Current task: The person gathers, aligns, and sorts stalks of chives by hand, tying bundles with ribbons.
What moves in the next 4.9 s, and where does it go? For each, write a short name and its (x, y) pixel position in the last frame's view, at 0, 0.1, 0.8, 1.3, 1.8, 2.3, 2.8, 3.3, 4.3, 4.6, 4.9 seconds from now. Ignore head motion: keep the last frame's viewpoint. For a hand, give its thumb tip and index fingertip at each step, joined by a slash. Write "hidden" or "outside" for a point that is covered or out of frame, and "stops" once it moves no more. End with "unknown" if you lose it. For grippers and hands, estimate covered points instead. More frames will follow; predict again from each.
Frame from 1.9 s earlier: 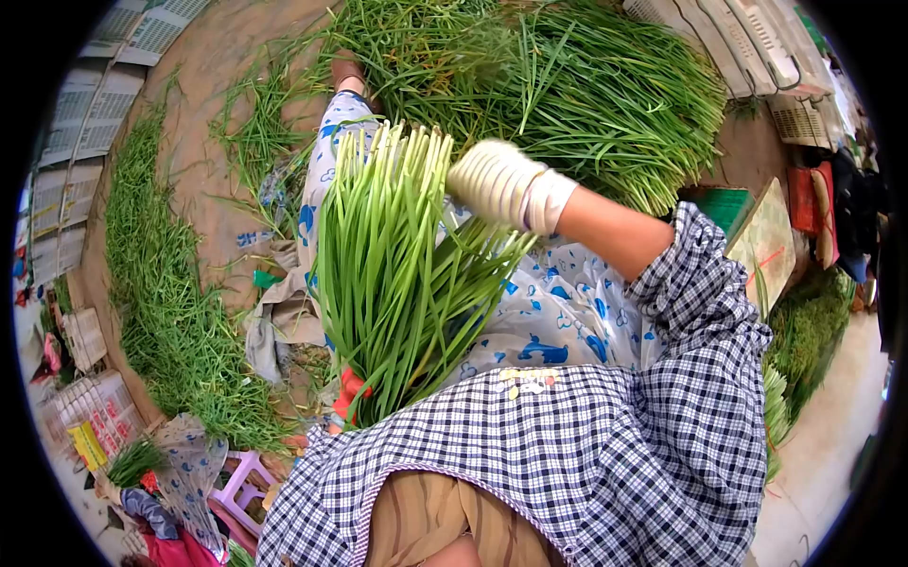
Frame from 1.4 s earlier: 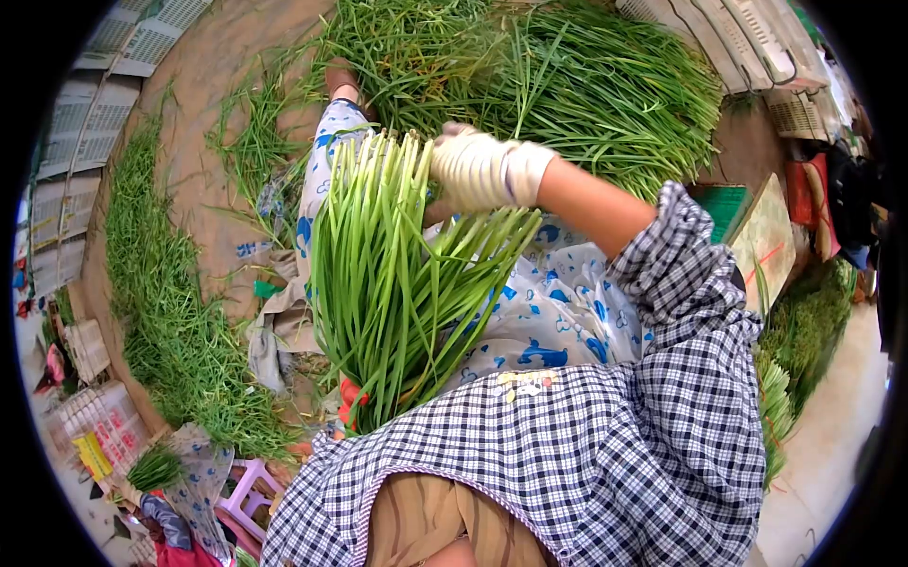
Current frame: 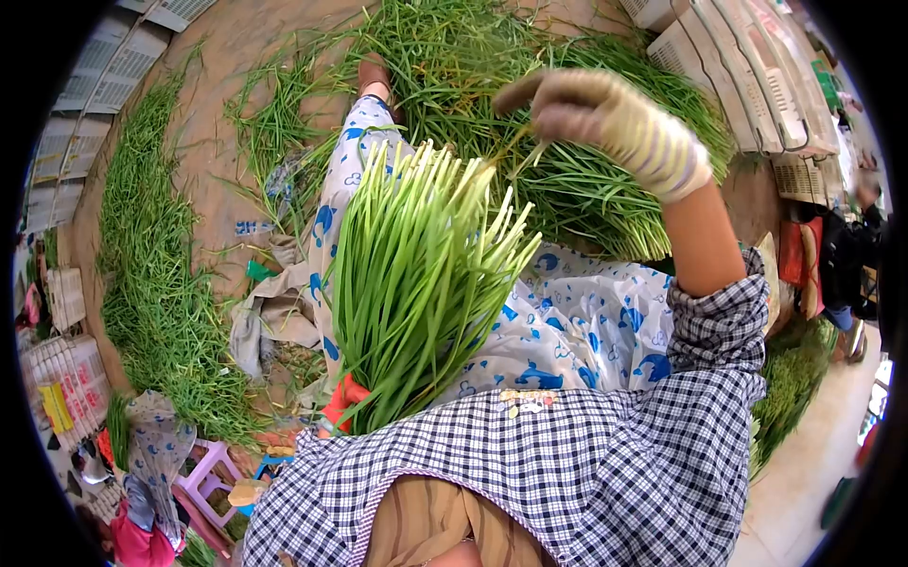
bunch of green chives: (414, 283) (415, 283) (400, 278) (393, 285) (400, 280) (399, 277) (421, 287) (412, 281) (429, 283) (484, 276) outside
left hand: (380, 395)/(388, 350) (380, 394)/(388, 348) (391, 381)/(396, 335) (394, 380)/(396, 333) (389, 390)/(390, 345) (394, 386)/(393, 341) (393, 396)/(386, 345) (329, 192)/(324, 151) (474, 190)/(473, 156) (411, 49)/(414, 37) unknown
right hand: (539, 123)/(533, 125) (576, 69)/(559, 64) (488, 267)/(479, 232) (462, 268)/(481, 251) (539, 26)/(542, 23) (583, 183)/(586, 186) (510, 209)/(458, 194) (502, 182)/(457, 179) (513, 181)/(497, 173) (712, 134)/(695, 109) unknown

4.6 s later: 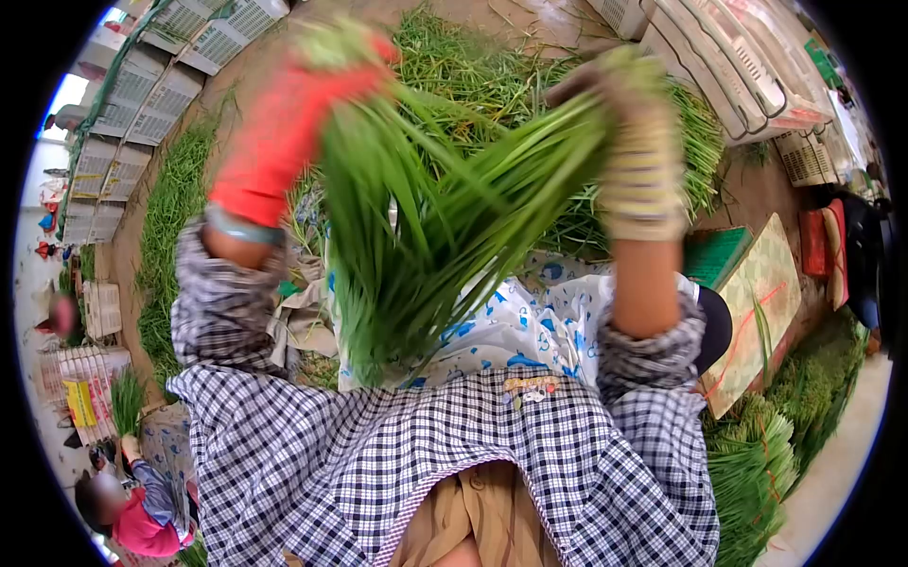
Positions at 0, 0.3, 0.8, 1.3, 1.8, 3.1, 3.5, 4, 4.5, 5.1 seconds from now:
bunch of green chives: (426, 227) (291, 54) outside (454, 300) (487, 292) (451, 281) (458, 287) (471, 286) stops
left hand: (360, 80)/(369, 72) (161, 19)/outside (130, 69)/(131, 32) (496, 228)/(493, 212) (448, 324)/(481, 307) (399, 317)/(440, 285) (409, 303)/(450, 297) (395, 296)/(443, 286) (409, 299)/(441, 285) (425, 303)/(453, 292)
right hand: (591, 78)/(580, 67) outside outside (508, 209)/(495, 201) (516, 209)/(507, 205) (506, 227)/(474, 234) (470, 299)/(486, 299) (470, 109)/(466, 53) (486, 97)/(483, 84) (451, 207)/(459, 190)

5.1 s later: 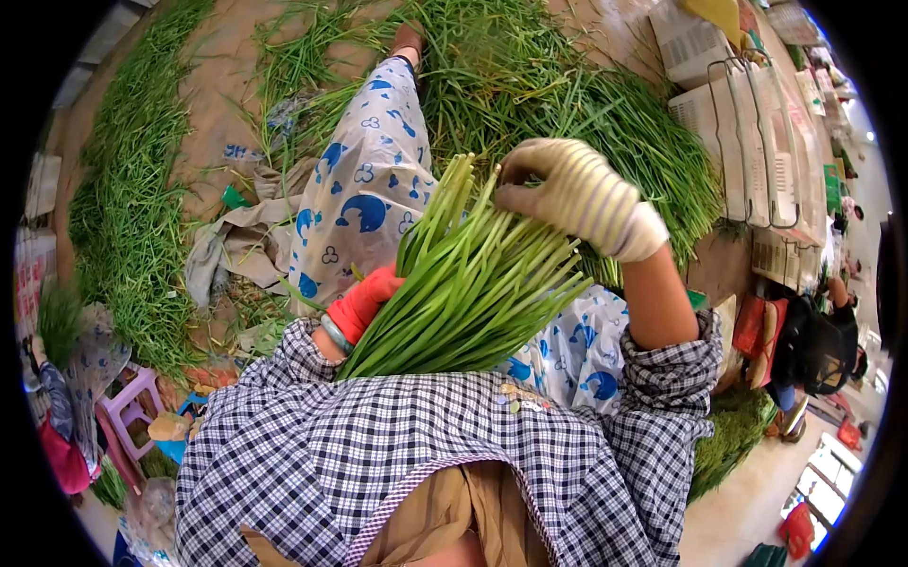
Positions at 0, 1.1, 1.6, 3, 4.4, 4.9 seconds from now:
bunch of green chives: (475, 283) (454, 280) (463, 294) (618, 210) (633, 210) (624, 217)
left hand: (416, 284)/(444, 275) (373, 270)/(418, 266) (442, 275)/(463, 249) (359, 234)/(392, 207) (546, 246)/(571, 245) (554, 289)/(561, 294)
right hand: (498, 197)/(506, 178) (609, 241)/(582, 220) (543, 230)/(530, 186) (780, 278)/(779, 267) (551, 287)/(549, 268) (598, 253)/(594, 242)

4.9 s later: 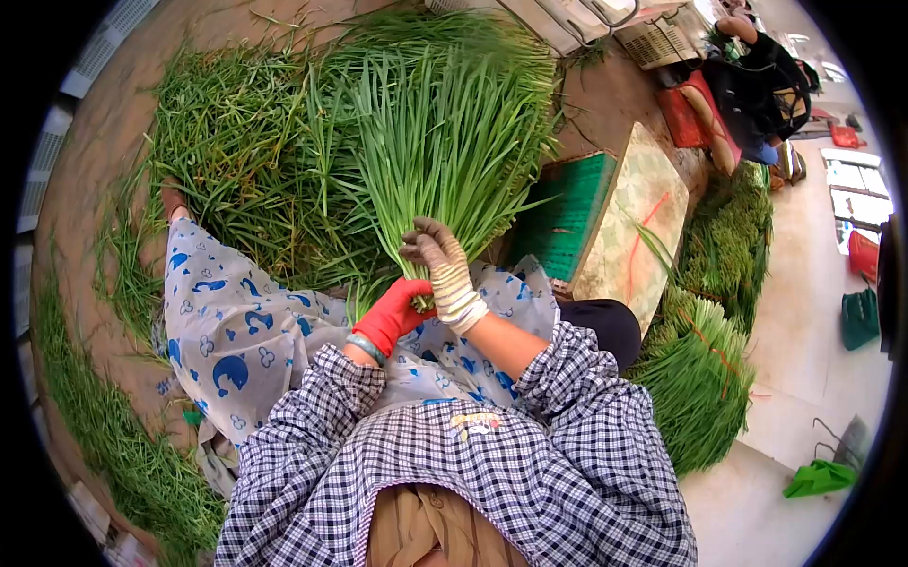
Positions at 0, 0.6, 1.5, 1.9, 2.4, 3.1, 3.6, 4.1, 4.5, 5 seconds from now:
bunch of green chives: (433, 163) (414, 216) (136, 403) (188, 358) (199, 356) (205, 349) (208, 362) (211, 355) (207, 362) (205, 354)
left hand: (427, 282)/(443, 275) (396, 381)/(420, 351) (257, 483)/(240, 432) (286, 452)/(283, 392) (308, 446)/(313, 394) (305, 439)/(308, 385) (304, 441)/(316, 385) (308, 443)/(324, 395) (314, 443)/(326, 400) (313, 423)/(318, 390)
right hand: (419, 236)/(416, 221) (545, 134)/(551, 119) (398, 221)/(403, 205) (290, 438)/(267, 442) (267, 399)/(274, 374) (315, 450)/(307, 457) (339, 411)/(335, 406) (248, 383)/(240, 365) (229, 348)/(241, 318) (283, 425)/(268, 424)

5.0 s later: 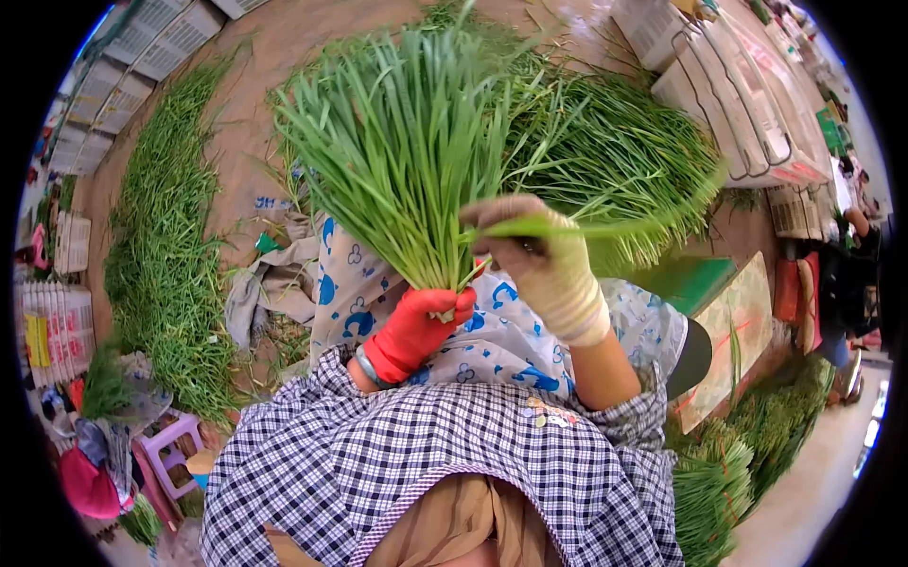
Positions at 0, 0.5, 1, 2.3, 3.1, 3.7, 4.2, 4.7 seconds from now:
bunch of green chives: (411, 163) (427, 169) (419, 176) (396, 175) (419, 175) (396, 221) (403, 223) (392, 226)
left hand: (452, 295)/(474, 276) (453, 316)/(468, 304) (436, 320)/(464, 299) (461, 319)/(469, 309) (459, 341)/(477, 317) (377, 384)/(400, 360) (402, 385)/(431, 358) (412, 368)/(442, 342)
right hand: (486, 240)/(482, 223) (590, 266)/(575, 255) (728, 237)/(717, 233) (383, 74)/(373, 54) outside (509, 183)/(489, 167) (516, 267)/(501, 251) (474, 303)/(478, 296)

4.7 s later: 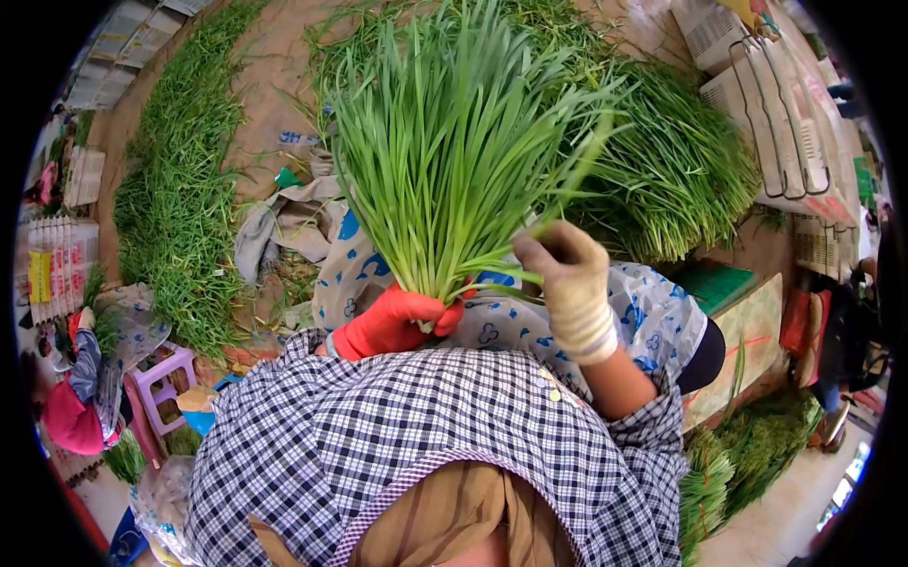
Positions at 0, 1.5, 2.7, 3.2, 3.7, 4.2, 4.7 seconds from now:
bunch of green chives: (440, 163) (448, 186) (478, 172) (681, 284) (814, 429) (747, 394) (749, 374)
left hand: (439, 311)/(470, 290) (399, 343)/(418, 327) (380, 328)/(398, 317) (568, 159)/(547, 155) (606, 176)/(613, 150) (593, 179)/(607, 149) (612, 210)/(624, 177)
right hand: (513, 252)/(517, 246) (467, 121)/(467, 95) (345, 309)/(332, 286) (702, 328)/(776, 199) unknown

